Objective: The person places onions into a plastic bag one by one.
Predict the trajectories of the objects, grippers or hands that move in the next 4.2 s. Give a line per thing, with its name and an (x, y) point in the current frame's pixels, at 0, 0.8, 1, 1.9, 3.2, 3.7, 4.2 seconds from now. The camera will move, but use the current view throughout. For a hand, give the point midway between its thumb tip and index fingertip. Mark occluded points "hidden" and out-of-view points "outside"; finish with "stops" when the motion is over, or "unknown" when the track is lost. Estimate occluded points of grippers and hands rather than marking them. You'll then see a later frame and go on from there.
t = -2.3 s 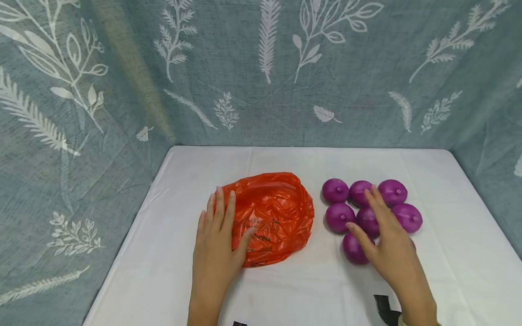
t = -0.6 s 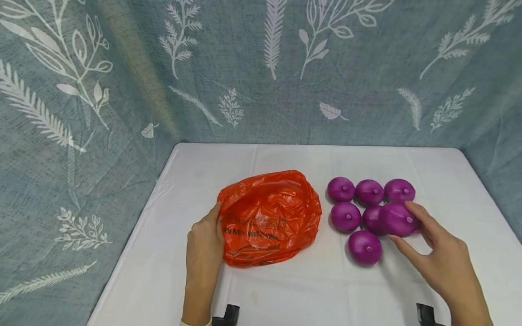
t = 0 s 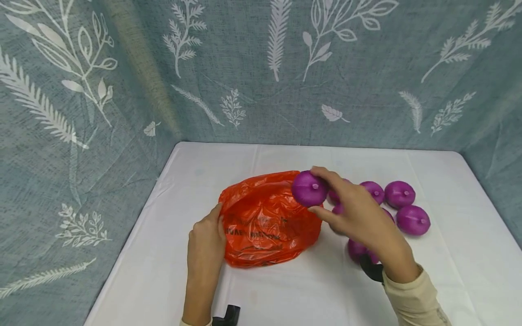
purple onion: (310, 188) (259, 205) (256, 205) (246, 204) stops
right hand: (300, 190) (249, 203) (246, 202) (238, 205) (425, 172) (429, 204) (404, 214)

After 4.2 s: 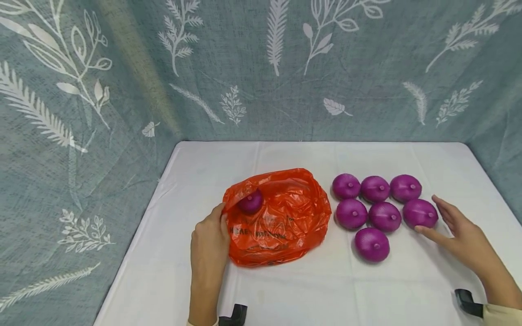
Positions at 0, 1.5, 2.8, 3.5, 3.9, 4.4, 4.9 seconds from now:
purple onion: (420, 215) (395, 193) (285, 193) (276, 198) stops
right hand: (410, 209) (379, 193) (274, 193) (266, 196) (264, 194) (263, 195) (270, 189)

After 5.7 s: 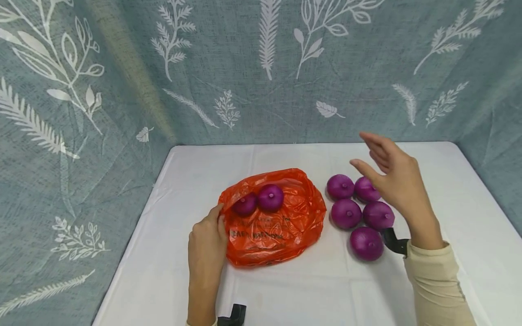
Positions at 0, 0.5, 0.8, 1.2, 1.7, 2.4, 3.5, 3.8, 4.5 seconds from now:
purple onion: (398, 188) (398, 188) (398, 188) (398, 188) (399, 188) (403, 183) (355, 156) (329, 161) (296, 189)
right hand: (343, 150) (391, 156) (397, 171) (390, 183) (384, 188) (387, 182) (340, 157) (316, 163) (284, 187)

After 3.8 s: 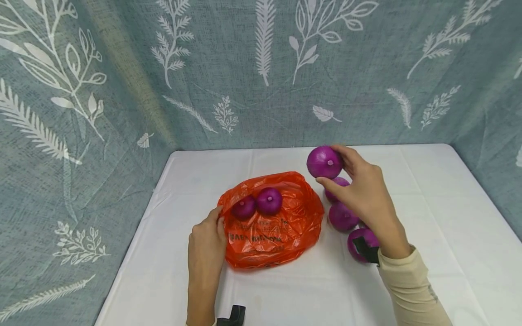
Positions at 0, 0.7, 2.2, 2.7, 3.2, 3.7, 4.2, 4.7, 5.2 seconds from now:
purple onion: (325, 163) (294, 192) (294, 197) stops
right hand: (312, 165) (283, 189) (285, 189) (308, 177) (352, 181) (363, 216) (357, 238) (351, 244) (347, 249)

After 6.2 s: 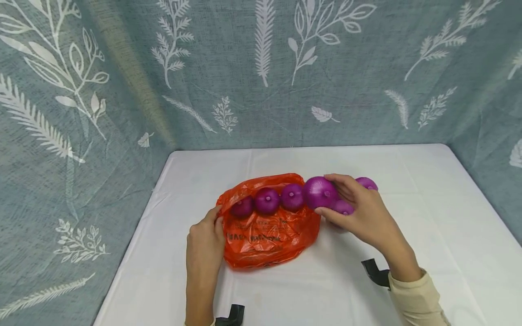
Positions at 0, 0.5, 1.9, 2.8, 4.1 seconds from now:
purple onion: (320, 194) (279, 194) (236, 227) stops
right hand: (308, 195) (269, 194) (228, 224) (244, 212) (364, 196)

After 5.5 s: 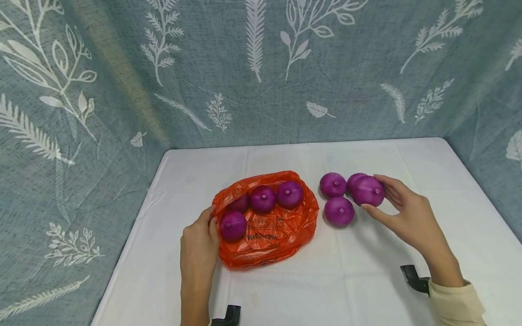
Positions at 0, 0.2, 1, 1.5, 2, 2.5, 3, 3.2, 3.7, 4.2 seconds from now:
purple onion: (368, 192) (353, 184) (283, 200) (267, 211) (262, 217) (260, 218) stops
right hand: (354, 192) (340, 185) (272, 198) (256, 210) (251, 214) (249, 215) (247, 217) (248, 217) (256, 206) (280, 180)

